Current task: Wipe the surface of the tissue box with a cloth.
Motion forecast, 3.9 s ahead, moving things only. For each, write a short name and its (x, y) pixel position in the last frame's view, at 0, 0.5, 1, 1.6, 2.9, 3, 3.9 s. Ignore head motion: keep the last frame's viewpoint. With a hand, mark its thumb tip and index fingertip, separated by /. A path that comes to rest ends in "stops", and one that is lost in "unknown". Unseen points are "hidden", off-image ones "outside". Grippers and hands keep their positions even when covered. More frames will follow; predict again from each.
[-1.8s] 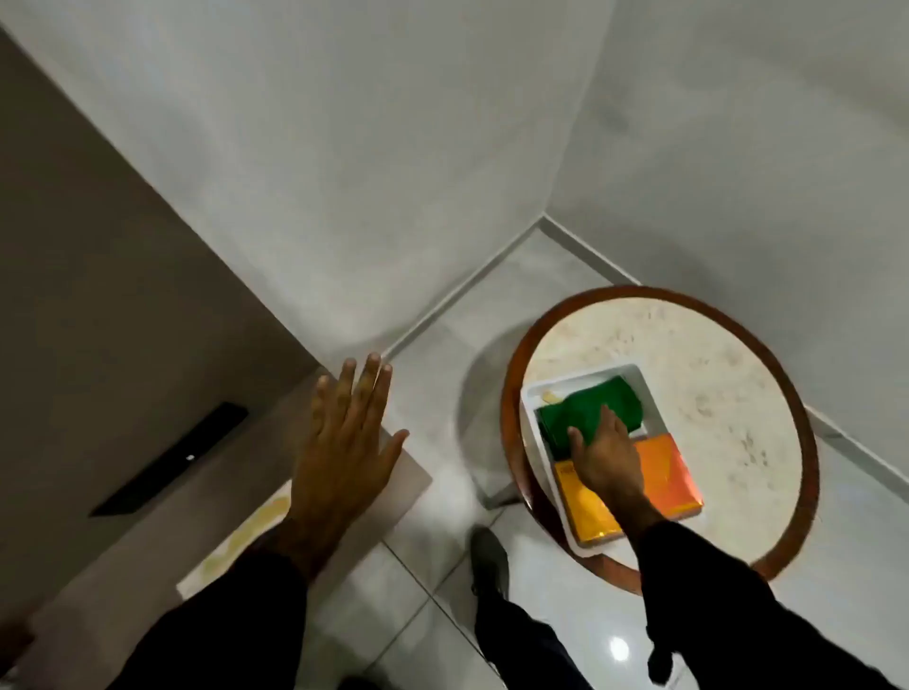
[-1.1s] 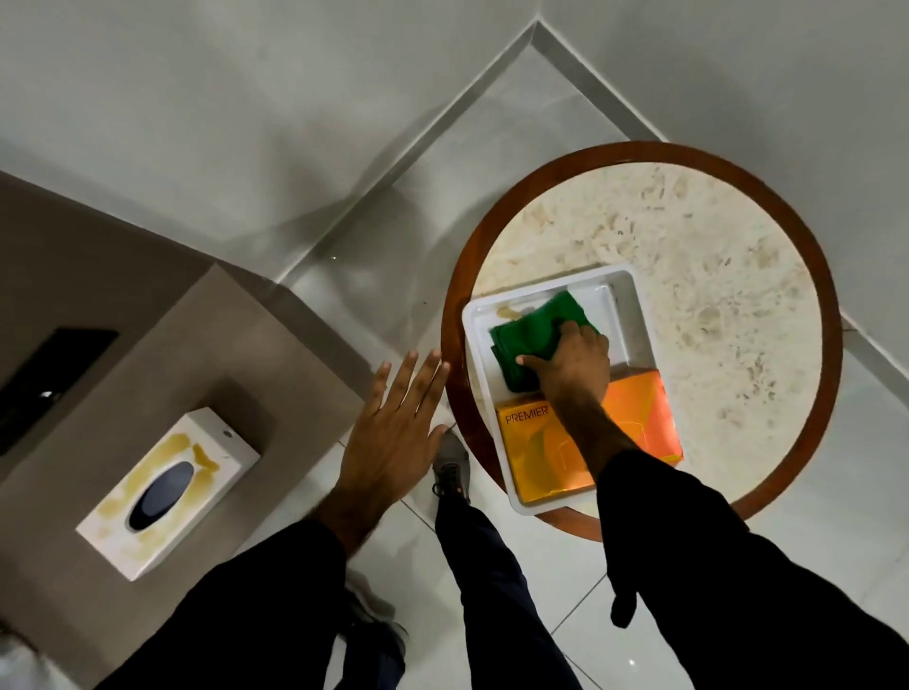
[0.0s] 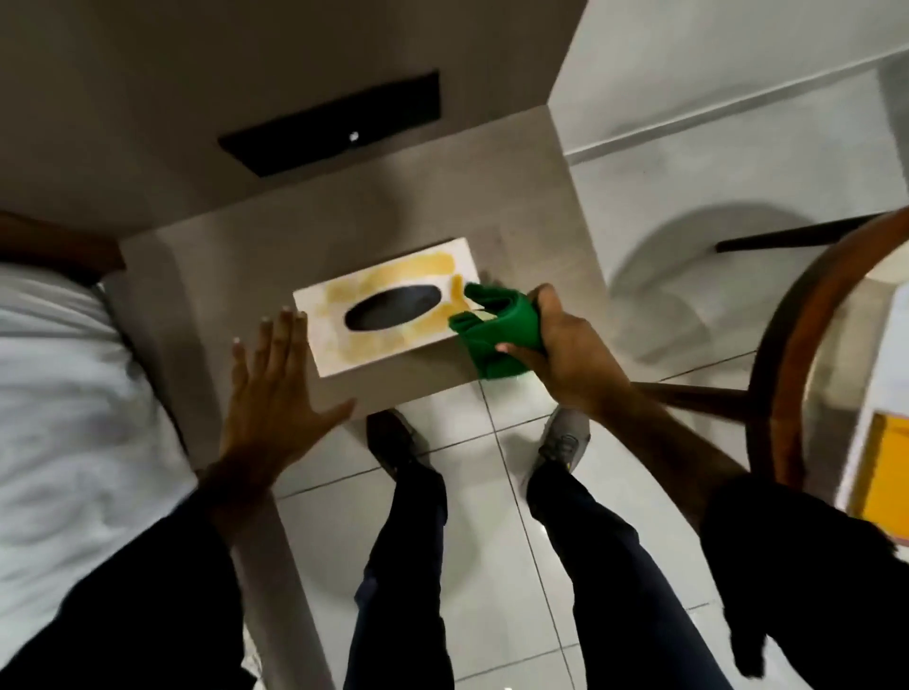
green cloth: (498, 331) (451, 291) (443, 295) (406, 324) (456, 297) (458, 299) (426, 326)
left hand: (358, 400)/(297, 319) (329, 390)/(283, 290) (334, 384)/(293, 280) (333, 380)/(298, 283) stops
right hand: (498, 346)/(523, 317) (440, 317)/(446, 250) (412, 311)/(447, 248) (366, 345)/(397, 290) (427, 307)/(444, 264) (416, 312)/(438, 269) (419, 315)/(459, 304)

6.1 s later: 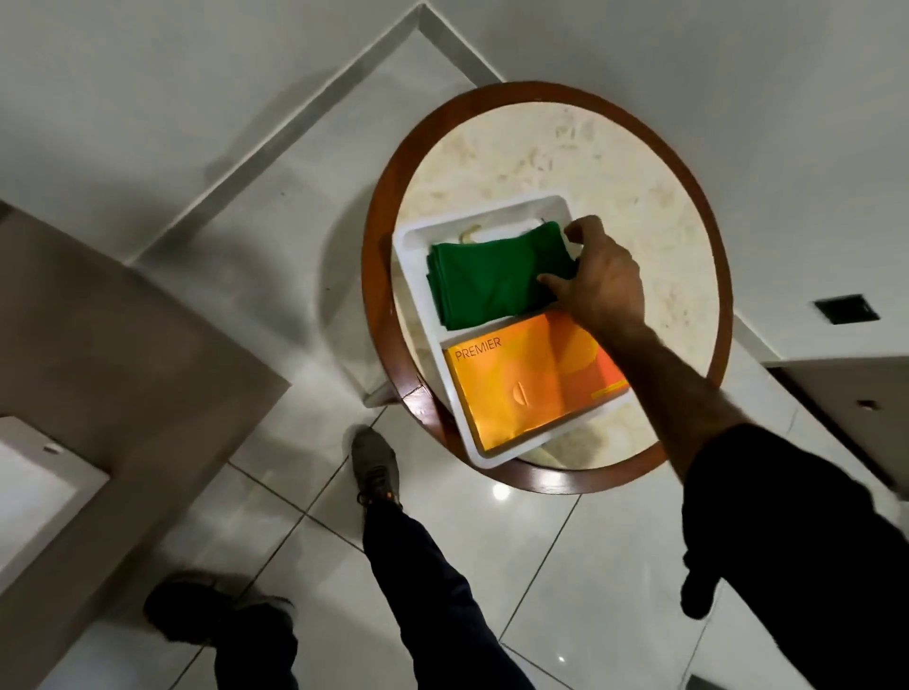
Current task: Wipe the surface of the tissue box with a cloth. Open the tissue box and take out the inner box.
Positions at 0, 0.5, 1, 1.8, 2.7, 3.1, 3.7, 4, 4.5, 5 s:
white tissue box cover with oval slot: (40, 491) (40, 491) (40, 491) (68, 490) outside (22, 553) (7, 538) (22, 538) outside outside
right hand: (535, 282)/(570, 238) (449, 327)/(466, 295) (70, 459)/(41, 409) outside/(44, 471) outside outside (64, 507)/(36, 468) (72, 507)/(56, 462) (186, 500)/(172, 438) (598, 381)/(624, 343)

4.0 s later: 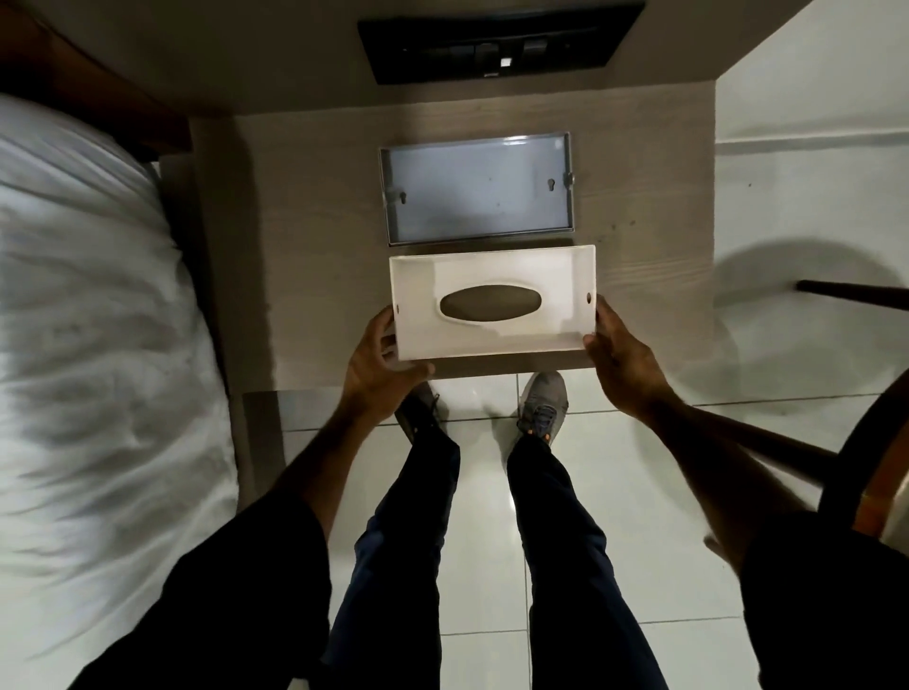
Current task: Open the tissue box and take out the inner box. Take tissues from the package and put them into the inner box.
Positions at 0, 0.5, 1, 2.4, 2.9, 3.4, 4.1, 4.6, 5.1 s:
left hand: (435, 368)/(398, 308) (613, 415)/(602, 332) outside unknown
right hand: (588, 333)/(594, 291) (749, 439)/(793, 394) outside unknown

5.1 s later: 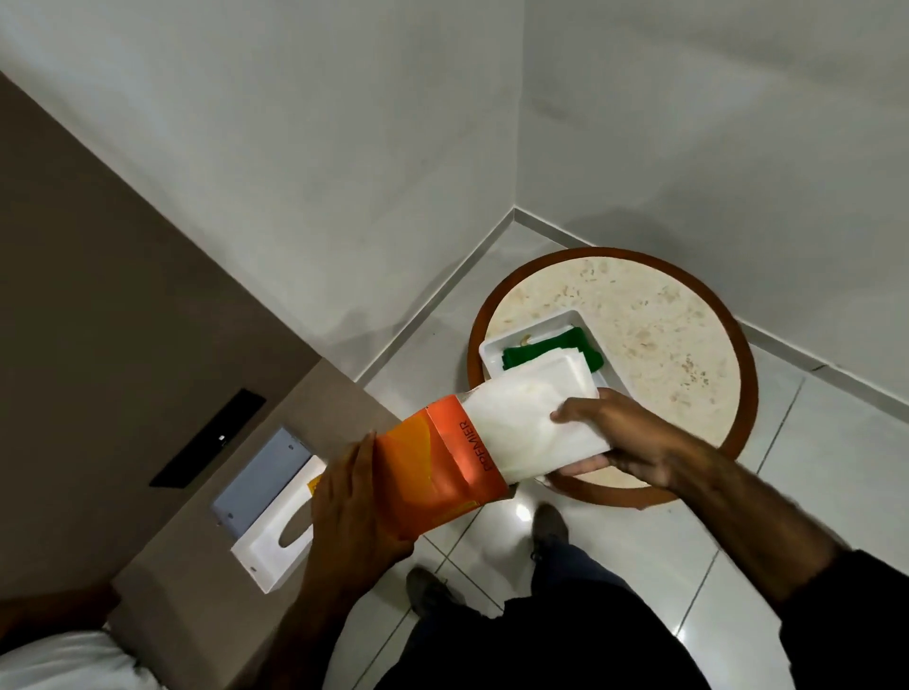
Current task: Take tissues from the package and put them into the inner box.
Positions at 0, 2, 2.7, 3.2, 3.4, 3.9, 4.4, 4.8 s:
orange tissue package: (422, 468) (597, 396) (597, 396) hidden hidden hidden hidden hidden
stack of white tissues: (531, 415) (385, 451) (243, 510) (242, 486) (253, 479) stops
left hand: (424, 550)/(376, 442) (305, 450)/(352, 446) (187, 528)/(228, 519) (218, 505)/(221, 503) (230, 503)/(234, 506) (229, 496)/(230, 503) (233, 500)/(213, 502) (234, 501)/(222, 481)
right hand: (551, 417)/(543, 402) (409, 431)/(408, 419) (275, 481)/(266, 481) (270, 462)/(270, 458) (274, 455)/(276, 450) (273, 451)/(281, 440) (283, 466)/(281, 437) (267, 454)/(267, 449)

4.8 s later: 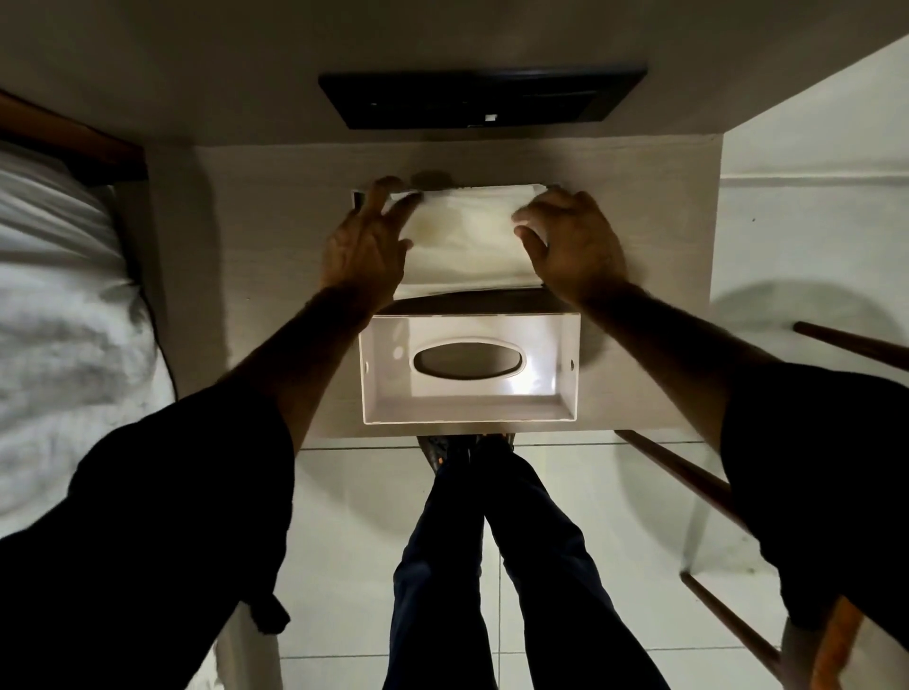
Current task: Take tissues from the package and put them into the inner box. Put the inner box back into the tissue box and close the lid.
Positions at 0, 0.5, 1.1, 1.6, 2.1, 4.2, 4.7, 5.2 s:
white tissue box cover with oval slot: (469, 366) (469, 366) (469, 366) (469, 366) (469, 366) (461, 245) (465, 238) (460, 310)
stack of white tissues: (464, 239) (471, 241) (467, 237) (465, 237) (461, 239) (471, 245) (473, 239) (466, 308)
left hand: (411, 243)/(417, 190) (423, 222)/(425, 217) (422, 288)/(425, 282) (412, 287)/(409, 279) (407, 286)/(407, 271) (351, 252)/(360, 242) unknown
right hand: (521, 229)/(519, 210) (525, 241)/(522, 216) (526, 277)/(520, 271) (524, 267)/(525, 252) (520, 259)/(518, 219) (570, 239)/(567, 226) (575, 231)/(568, 219) (578, 295)/(572, 313)

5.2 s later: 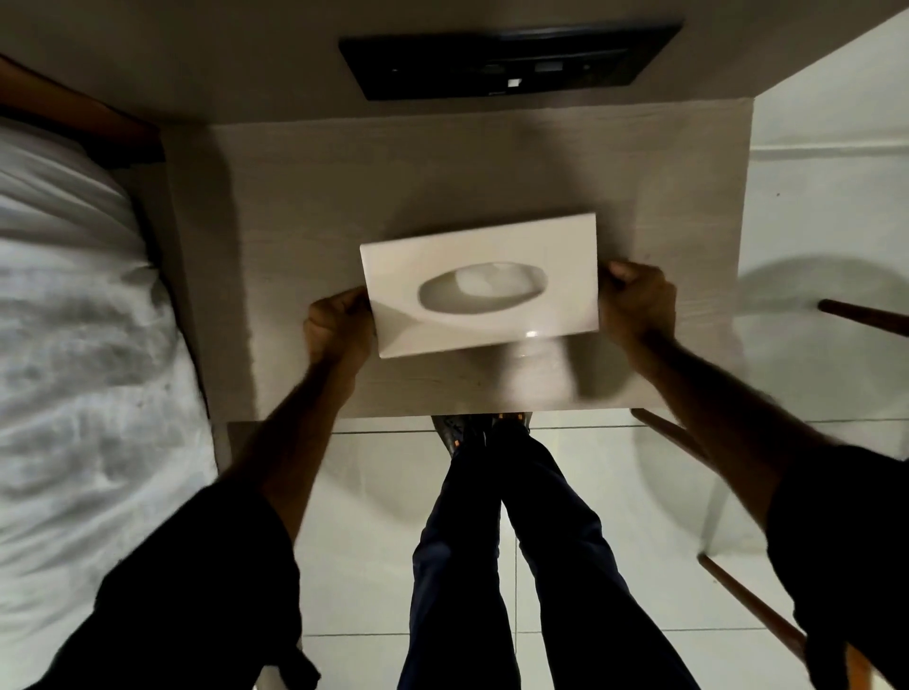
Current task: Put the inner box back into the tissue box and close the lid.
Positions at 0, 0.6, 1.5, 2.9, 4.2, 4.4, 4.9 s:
white tissue box cover with oval slot: (481, 286) (489, 341) (491, 338) stops
stack of white tissues: (487, 285) (494, 341) (482, 335) (472, 338) stops
left hand: (359, 306)/(371, 318) (357, 330)/(372, 332) (389, 336)/(389, 343) stops
right hand: (602, 270)/(595, 289) (621, 304)/(610, 312) (496, 338)/(509, 336) (491, 329)/(506, 331) (478, 338)/(497, 330) (487, 342)/(505, 329) (490, 334)/(514, 325)

